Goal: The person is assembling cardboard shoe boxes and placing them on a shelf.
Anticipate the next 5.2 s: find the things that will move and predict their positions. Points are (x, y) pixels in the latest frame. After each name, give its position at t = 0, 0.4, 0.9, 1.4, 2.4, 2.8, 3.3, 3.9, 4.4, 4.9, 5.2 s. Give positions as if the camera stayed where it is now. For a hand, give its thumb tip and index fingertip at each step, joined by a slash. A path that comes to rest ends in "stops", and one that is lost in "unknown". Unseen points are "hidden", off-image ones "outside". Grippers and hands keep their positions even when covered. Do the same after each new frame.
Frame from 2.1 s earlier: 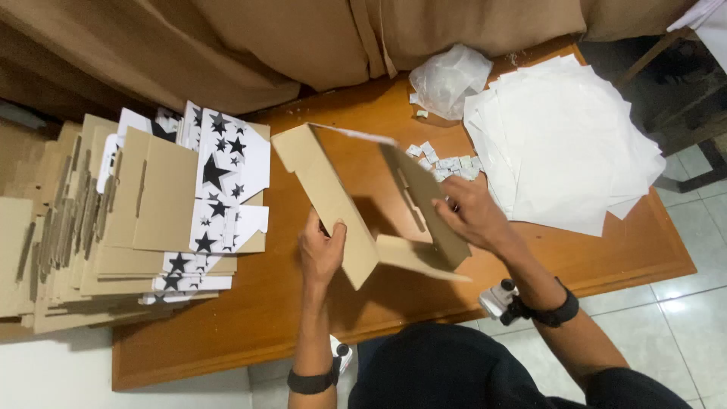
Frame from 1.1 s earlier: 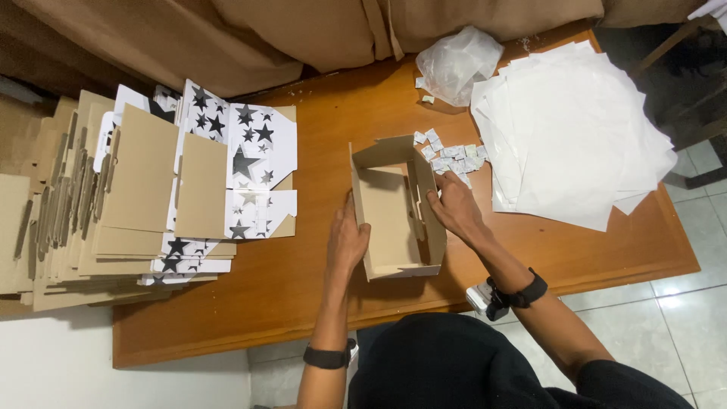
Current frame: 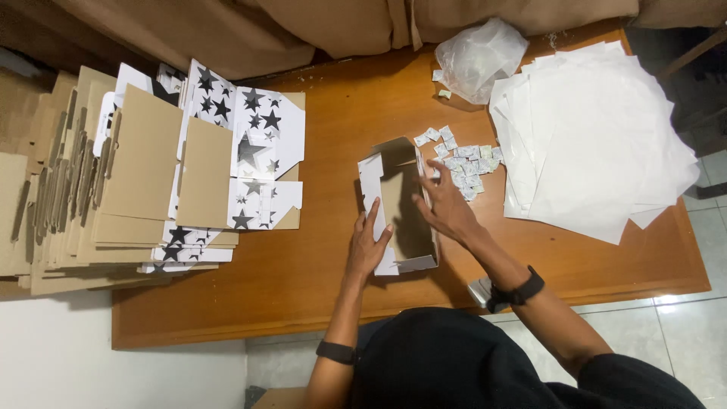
left hand: (392, 227)/(378, 199) (391, 224)/(373, 197) (385, 220)/(364, 197) (404, 229)/(383, 196) (403, 226)/(388, 199) (407, 224)/(396, 194) (413, 223)/(403, 196) (411, 221)/(401, 196) (409, 223)/(400, 199) (408, 221)/(400, 198) (402, 230)/(394, 203)
right hand: (415, 199)/(416, 175) (419, 277)/(413, 202) (420, 264)/(422, 190) (417, 266)/(408, 204) (422, 232)/(418, 211) (419, 250)/(414, 232) (416, 242)/(416, 229) (419, 235)/(426, 228) (417, 235)/(427, 198) (419, 234)/(440, 216) (417, 242)/(435, 222)

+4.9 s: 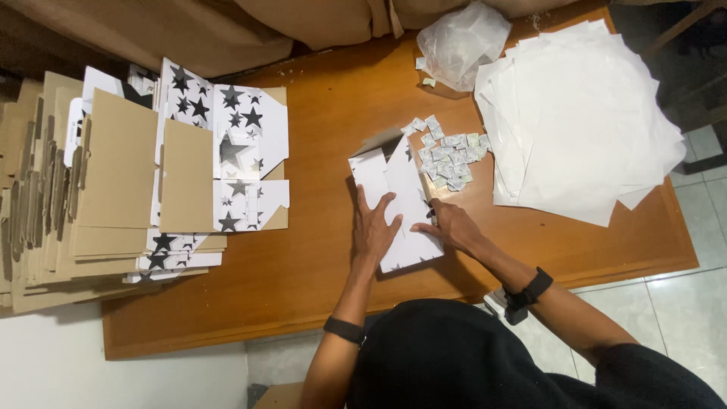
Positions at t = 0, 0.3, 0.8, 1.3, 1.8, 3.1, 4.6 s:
star-patterned cardboard shoe box: (395, 206) (390, 214) (388, 219) (388, 219) (387, 216) (391, 215) (377, 220)
left hand: (401, 217)/(392, 194) (395, 226)/(386, 199) (394, 229)/(373, 194) (391, 223)/(372, 199) (389, 220)/(371, 194) (392, 218)/(371, 194) (346, 234)/(323, 224)
right hand: (412, 229)/(434, 210) (411, 238)/(428, 216) (394, 173)/(408, 143) (386, 184)/(373, 180) (397, 189)/(380, 189) (403, 202)/(408, 161) (400, 256)/(385, 224)

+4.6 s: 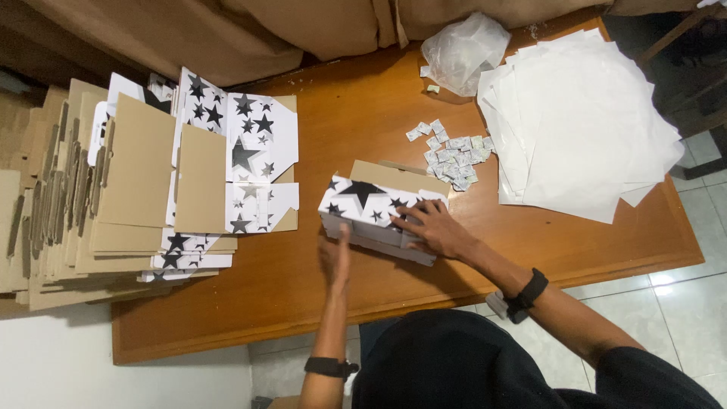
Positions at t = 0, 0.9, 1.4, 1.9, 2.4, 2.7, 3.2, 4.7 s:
star-patterned cardboard shoe box: (383, 214) (382, 225) (372, 221) (371, 205) (379, 211) (382, 216) (378, 216) (385, 214)
left hand: (353, 228)/(330, 221) (345, 250)/(326, 234) (324, 244)/(300, 226) (332, 254)/(296, 228) (350, 265)/(331, 249) (352, 271)/(336, 256) (348, 264)/(336, 249) (553, 214)/(531, 183)
right hand: (407, 247)/(391, 216) (420, 247)/(439, 188) (418, 234)/(439, 176) (422, 234)/(442, 179) (439, 244)/(443, 221) (431, 249)/(441, 208) (431, 242)/(441, 210) (639, 240)/(660, 220)

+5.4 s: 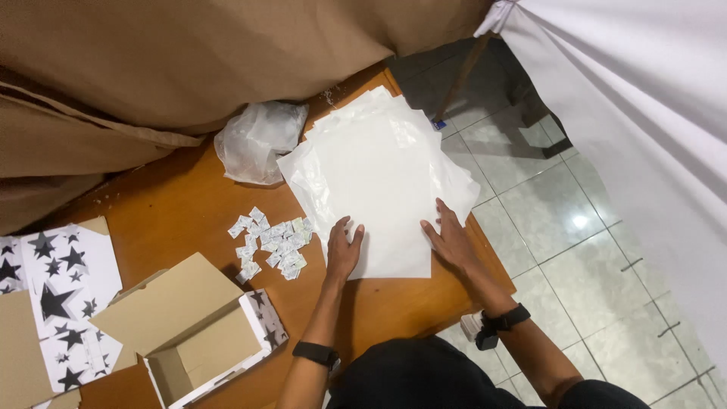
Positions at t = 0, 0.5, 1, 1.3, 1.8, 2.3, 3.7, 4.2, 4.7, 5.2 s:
white tissue paper sheet: (384, 204) (385, 205) (380, 214) (388, 276) outside outside (179, 378) (174, 376) (130, 405) (167, 378)
left hand: (361, 226)/(347, 217) (360, 233)/(346, 221) (354, 231)/(352, 224) (339, 290)/(346, 282) outside outside (135, 408)/(135, 405) (134, 402)/(134, 401) outside (166, 403)/(152, 375)
right hand: (422, 222)/(439, 200) (427, 213)/(440, 192) (429, 215)/(447, 191) (409, 252)/(442, 206) (348, 343)/(339, 330) (273, 400)/(276, 390) (239, 332)/(250, 317) (231, 330)/(238, 315) (193, 360)/(191, 334) (199, 379)/(174, 357)

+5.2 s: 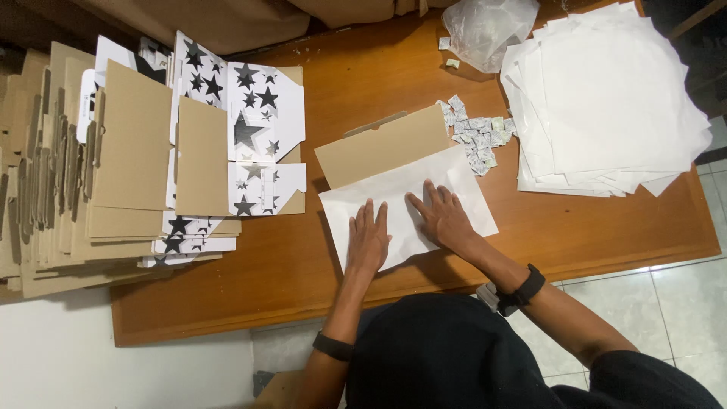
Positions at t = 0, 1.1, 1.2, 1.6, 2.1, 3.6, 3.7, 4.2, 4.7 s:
white tissue paper sheet: (407, 209) (409, 223) (408, 223) (408, 223) (415, 226) stops
small silica gel packet: hidden hidden hidden hidden hidden (499, 167) (501, 167) (523, 161) (504, 192)
left hand: (389, 235)/(383, 204) (380, 241)/(387, 206) (379, 243)/(388, 207) (386, 241)/(387, 210) (413, 248)/(399, 219) (492, 182)/(477, 171) (493, 181)/(478, 171) (516, 169)/(511, 171) (492, 199)/(484, 200)
right hand: (421, 225)/(408, 194) (430, 218)/(415, 193) (432, 224)/(416, 194) (432, 222)/(418, 197) (469, 231)/(477, 202) (518, 172)/(505, 152) (515, 168)/(500, 153) (525, 166)/(524, 159) (511, 190)/(509, 184)

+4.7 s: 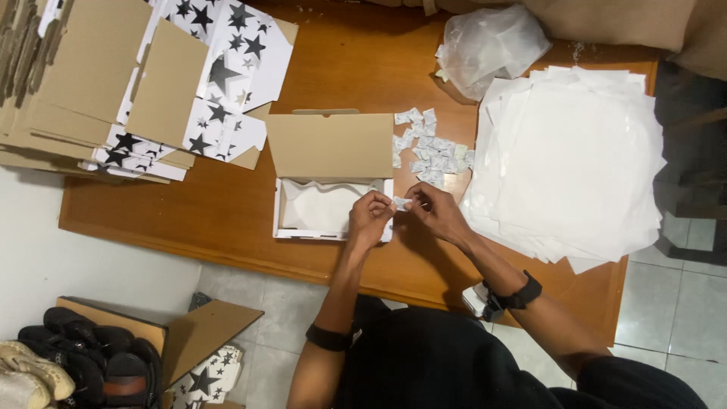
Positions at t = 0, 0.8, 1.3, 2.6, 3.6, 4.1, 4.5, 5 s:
star-patterned cardboard shoe box: (333, 189) (333, 189) (333, 189) (327, 207) stops
small silica gel packet: (401, 203) (320, 221) hidden (311, 212) hidden hidden hidden hidden
left hand: (396, 207)/(390, 206) (321, 219)/(318, 217) (311, 204)/(306, 190) (241, 176)/(256, 182) (293, 249)/(296, 231) (295, 245)/(299, 236) stops
right hand: (408, 204)/(411, 197) (328, 221)/(329, 213) (333, 211)/(335, 195) (397, 175)/(386, 178) (324, 249)/(329, 231) (338, 252)/(325, 238) (334, 254)/(326, 241) (330, 253)/(324, 240)

